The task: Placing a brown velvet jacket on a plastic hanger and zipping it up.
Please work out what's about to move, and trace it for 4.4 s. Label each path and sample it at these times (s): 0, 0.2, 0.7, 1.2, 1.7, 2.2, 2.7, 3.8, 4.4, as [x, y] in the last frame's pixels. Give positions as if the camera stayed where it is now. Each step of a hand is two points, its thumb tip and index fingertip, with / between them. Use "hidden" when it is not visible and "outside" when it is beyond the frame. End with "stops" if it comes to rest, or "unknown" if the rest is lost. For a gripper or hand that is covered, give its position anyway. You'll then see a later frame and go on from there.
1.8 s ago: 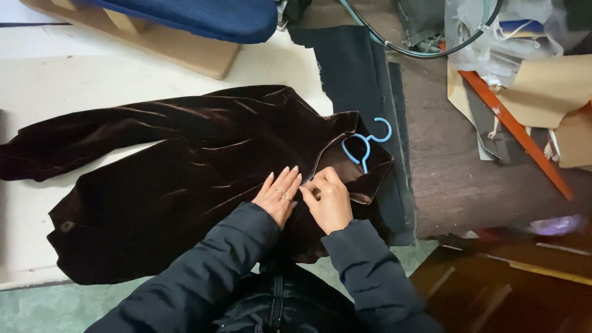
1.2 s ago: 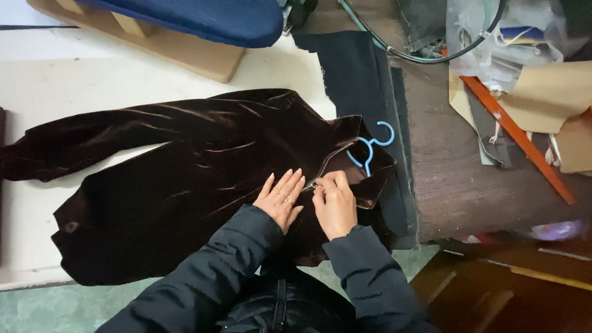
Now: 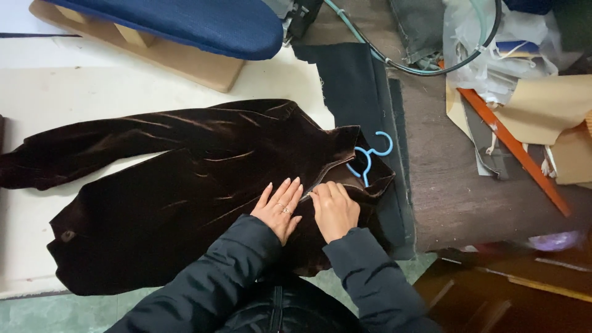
brown velvet jacket: [208, 194] [209, 194] [212, 193] [213, 186] [213, 186] [213, 186] [258, 202] hidden hidden
light blue plastic hanger: [362, 161] [362, 161] [362, 161] [362, 161] [362, 161] [362, 161] [416, 171] hidden hidden
left hand: [300, 218]/[303, 188] [301, 217]/[302, 187] [302, 218]/[305, 187] [301, 217]/[305, 188] [299, 217]/[305, 189] [277, 168]/[281, 142] [265, 129]/[260, 114] outside unknown
right hand: [311, 194]/[317, 195] [314, 191]/[322, 193] [365, 166]/[370, 164] [382, 150]/[377, 155] [375, 174]/[377, 171] [396, 151]/[399, 148] [471, 145]/[474, 146] unknown

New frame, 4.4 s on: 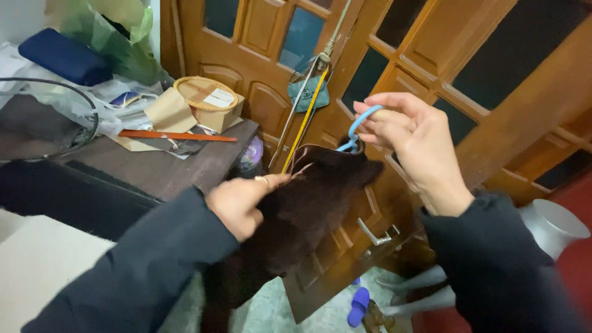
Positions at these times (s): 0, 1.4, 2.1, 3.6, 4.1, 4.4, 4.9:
brown velvet jacket: [291, 231] [293, 257] [291, 249] [306, 239] [251, 235] outside hidden
light blue plastic hanger: [350, 145] [330, 169] [347, 165] [314, 145] [295, 159] outside hidden
left hand: [250, 213]/[288, 178] [263, 170]/[260, 169] [218, 191]/[223, 169] [280, 208]/[257, 154] [194, 226]/[182, 208] outside unknown
right hand: [370, 118]/[365, 104] [358, 118]/[385, 155] [378, 107]/[393, 141] [342, 88]/[346, 106] [309, 116]/[315, 122] unknown

